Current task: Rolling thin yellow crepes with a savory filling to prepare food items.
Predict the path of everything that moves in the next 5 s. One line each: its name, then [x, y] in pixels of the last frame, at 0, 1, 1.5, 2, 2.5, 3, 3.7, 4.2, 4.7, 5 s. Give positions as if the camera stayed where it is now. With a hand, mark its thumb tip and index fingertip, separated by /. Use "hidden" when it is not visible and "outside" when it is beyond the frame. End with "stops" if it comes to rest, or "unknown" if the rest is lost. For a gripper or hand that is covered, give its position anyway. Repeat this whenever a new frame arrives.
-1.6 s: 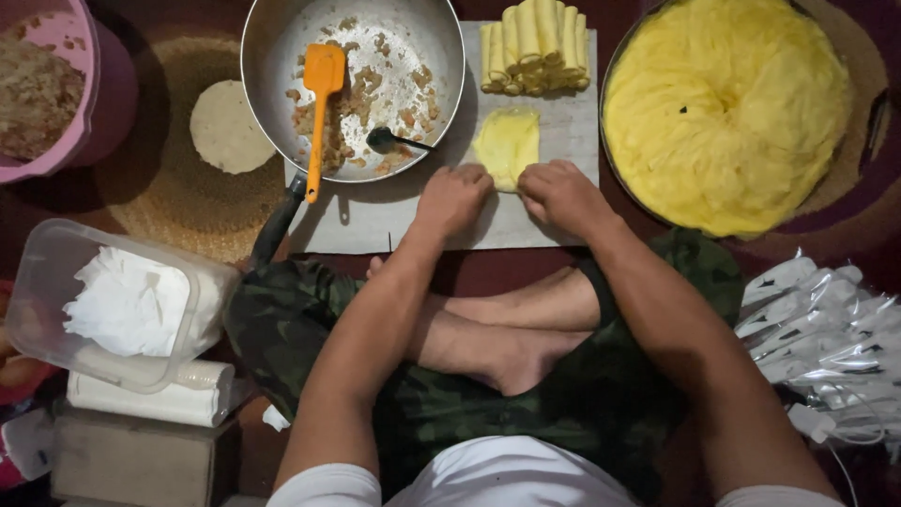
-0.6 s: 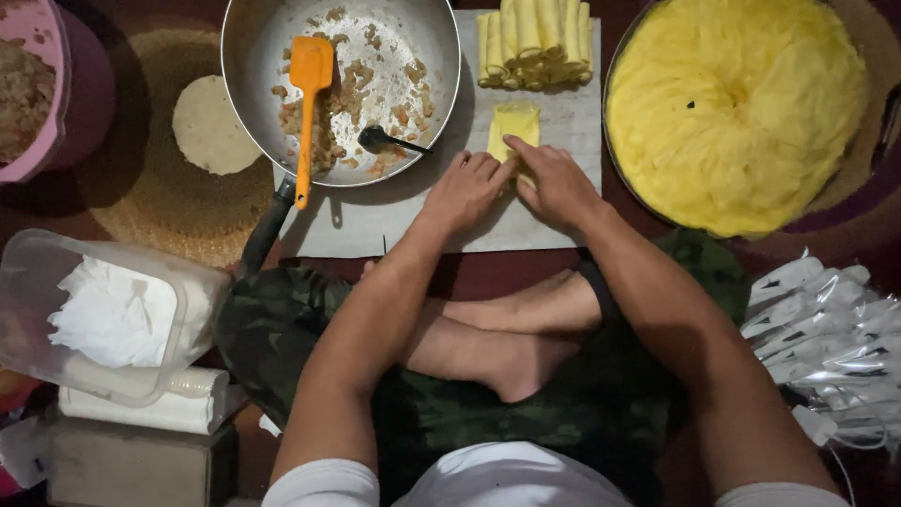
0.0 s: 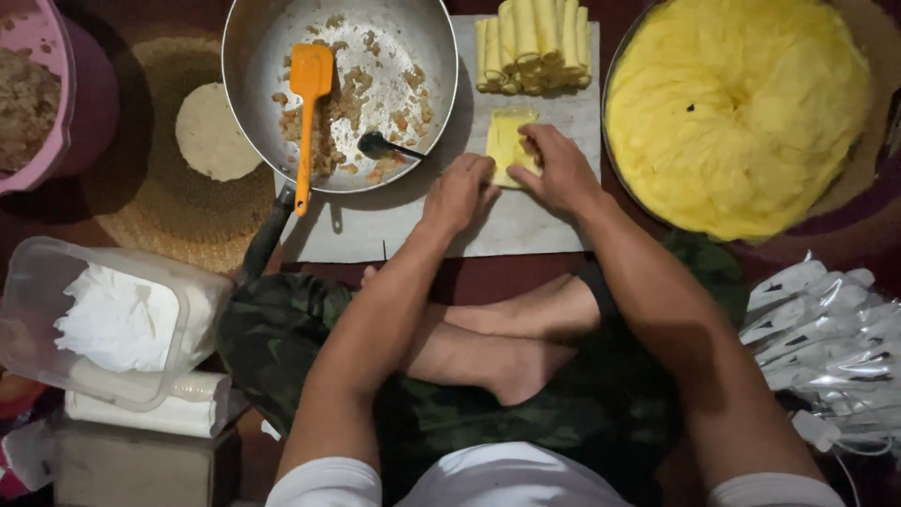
yellow crepe: [511, 148] [517, 144] [518, 142] [524, 141] [526, 131] [525, 131] [526, 126] [523, 136] [539, 174] [540, 160]
left hand: [497, 191]/[490, 166] [507, 176]/[507, 159] [504, 154]/[503, 145] [511, 158]/[512, 140] [510, 131]/[510, 127] [506, 144]/[510, 123] [514, 142]/[509, 116] [501, 136]/[508, 116] [522, 147]/[525, 119] [410, 171]/[399, 157]
right hand: [510, 173]/[523, 133] [525, 155]/[543, 141] [529, 153]/[540, 143] [519, 169]/[536, 145] [544, 125]/[548, 124] [530, 144]/[540, 128] [538, 128]/[541, 116] [520, 147]/[523, 124] [521, 175]/[511, 168] [521, 170]/[519, 161]

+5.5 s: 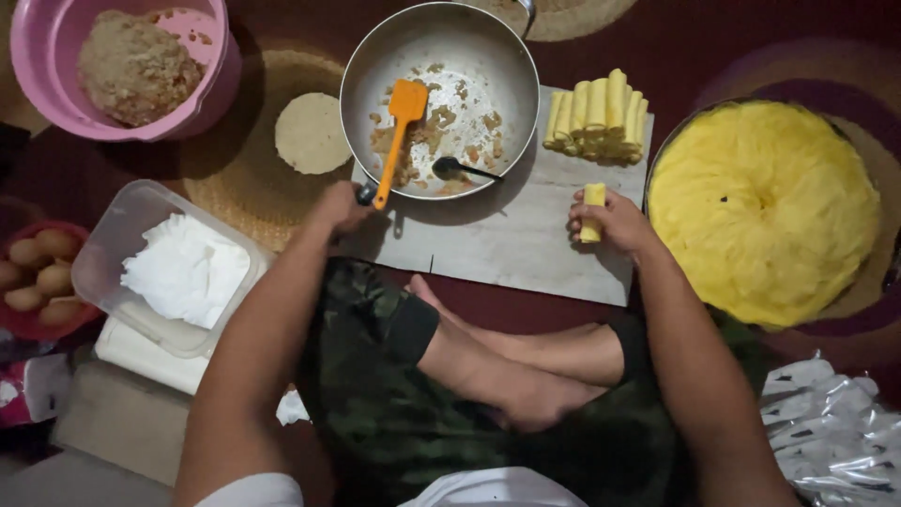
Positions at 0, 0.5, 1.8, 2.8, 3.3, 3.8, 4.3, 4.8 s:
yellow crepe: [593, 213] [595, 212] [555, 175] [547, 112] [567, 111] stops
metal pan with black handle: [439, 100] [403, 93] [417, 95] stops
orange spatula: [403, 124] [368, 116] [385, 116] stops
black plastic spork: [462, 169] [430, 160] [444, 163] stops
left hand: [375, 217]/[363, 207] [336, 204]/[329, 191] [561, 187]/[546, 182] [537, 128]/[531, 126] [537, 133]/[529, 125] [572, 237]/[558, 227] [631, 257]/[626, 252] [633, 264]/[636, 253]
right hand: [577, 211]/[577, 197] [590, 216]/[584, 193] [584, 187]/[580, 174] [570, 229]/[567, 212] [576, 235]/[579, 237] [808, 224]/[811, 209] [856, 227]/[860, 217] [834, 180]/[833, 170]

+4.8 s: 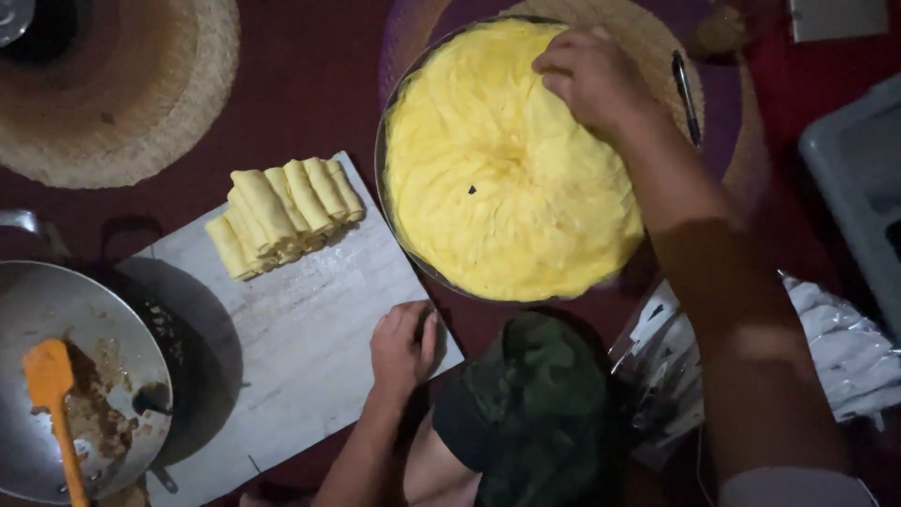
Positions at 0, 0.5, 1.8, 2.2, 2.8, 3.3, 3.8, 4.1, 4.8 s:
yellow crepe: hidden hidden hidden hidden hidden hidden [585, 99] [580, 103] [572, 163]
right hand: [548, 82]/[540, 71] [541, 73]/[546, 73] [607, 57]/[610, 52] [618, 87]/[618, 76] [620, 77]/[627, 76] [615, 84]/[621, 73] [611, 87]/[610, 80] [604, 96]/[604, 83] [578, 141]/[570, 126]

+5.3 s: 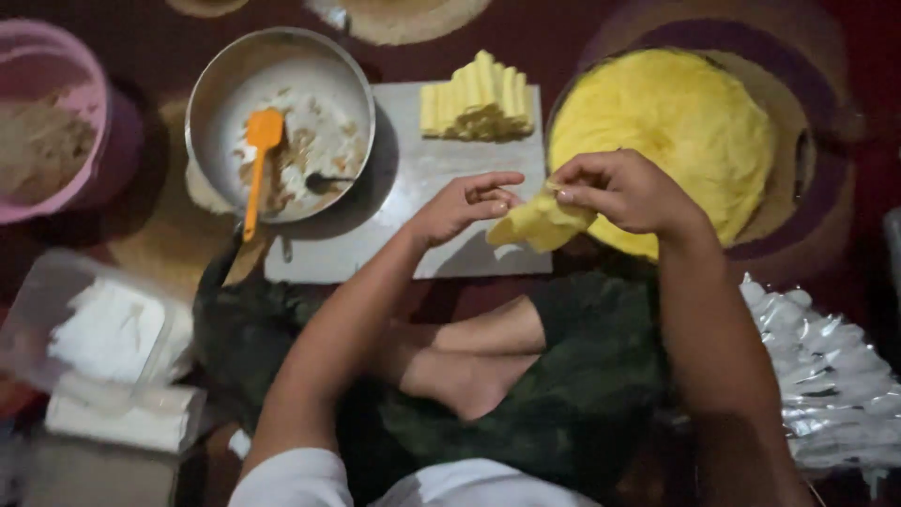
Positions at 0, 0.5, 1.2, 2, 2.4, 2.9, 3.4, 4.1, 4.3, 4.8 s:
yellow crepe: [541, 221] [460, 247] [443, 200] [451, 194] [447, 198] [456, 201] [401, 192] stops
orange spatula: [262, 154] [262, 154] [262, 154] [262, 154] [262, 154] [262, 154] [262, 154] [262, 154] [253, 146] [233, 127]
black plastic spork: [327, 182] [327, 182] [327, 182] [327, 182] [327, 182] [327, 182] [327, 182] [304, 172] [302, 153] [282, 146]
left hand: [505, 207]/[518, 180] [431, 255]/[437, 225] [422, 169]/[432, 151] [456, 269]/[458, 253] [483, 246]/[475, 236] [475, 267]/[477, 255] [424, 268]/[424, 265] [247, 220]/[226, 217] [251, 220]/[234, 209] [181, 186]/[185, 181]
right hand: [566, 199]/[558, 192] [483, 234]/[477, 231] [486, 183]/[484, 180] [495, 224]/[485, 212] [499, 224]/[500, 220] [518, 230]/[517, 228] [489, 210]/[490, 202] [308, 179]/[306, 167] [304, 159]/[303, 154] [281, 164]/[291, 156]

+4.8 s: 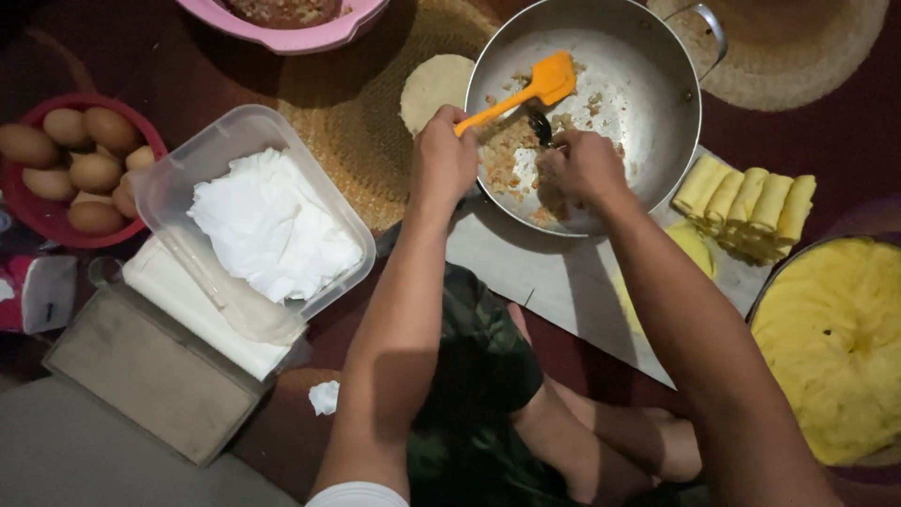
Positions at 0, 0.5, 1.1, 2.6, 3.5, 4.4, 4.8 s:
orange spatula: [528, 93] [530, 89] [530, 89] [533, 91] [534, 99] [491, 96] [491, 96]
black plastic spork: [545, 135] [505, 149] [512, 175] [514, 177] [559, 193] [671, 321] [658, 313]
portion of savory filling: hidden hidden [488, 161] [493, 164] [531, 161] [673, 323] [669, 318]
left hand: [470, 132]/[470, 127] [474, 129]/[469, 123] [472, 125]/[470, 122] [475, 123]/[470, 123] [481, 129]/[471, 127] [667, 317]/[687, 317] [652, 304]/[668, 314]
right hand: [548, 159]/[551, 152] [505, 168]/[503, 162] [507, 182]/[503, 183] [509, 187]/[506, 185] [561, 190]/[553, 190] [692, 346]/[687, 335] [682, 337]/[676, 328]

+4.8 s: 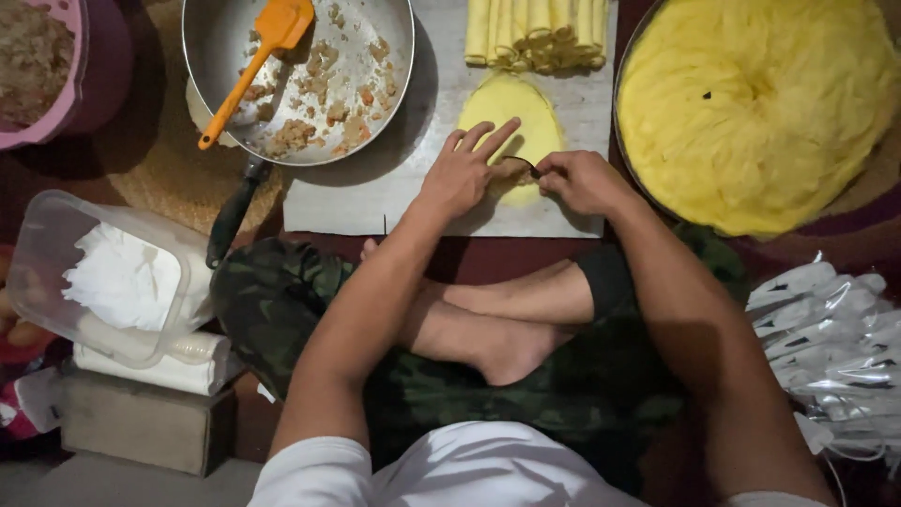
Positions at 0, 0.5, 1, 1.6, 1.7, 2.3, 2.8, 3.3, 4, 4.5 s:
black plastic spork: [534, 169] [543, 166] [544, 175] [553, 177] [558, 171] [557, 181] [554, 183] [535, 152] [268, 94] [298, 143]
portion of savory filling: [518, 175] [509, 175] [511, 180] [512, 176] [513, 177] [512, 179] [508, 181] [466, 190] stops
left hand: [497, 169]/[521, 170] [503, 181]/[508, 168] [509, 185]/[503, 174] [499, 178]/[494, 172] [500, 172]/[499, 164] [494, 168]/[501, 160] [488, 172]/[486, 171] [512, 261]/[501, 265] [498, 275]/[492, 279] [439, 249]/[439, 253]
right hand: [544, 185]/[540, 178] [563, 182]/[560, 172] [563, 189]/[561, 180] [571, 193]/[568, 185] [576, 191]/[573, 181] [580, 199]/[572, 190] [576, 201]/[571, 193] [566, 166]/[560, 154] [315, 119]/[314, 105] [512, 162]/[514, 147]

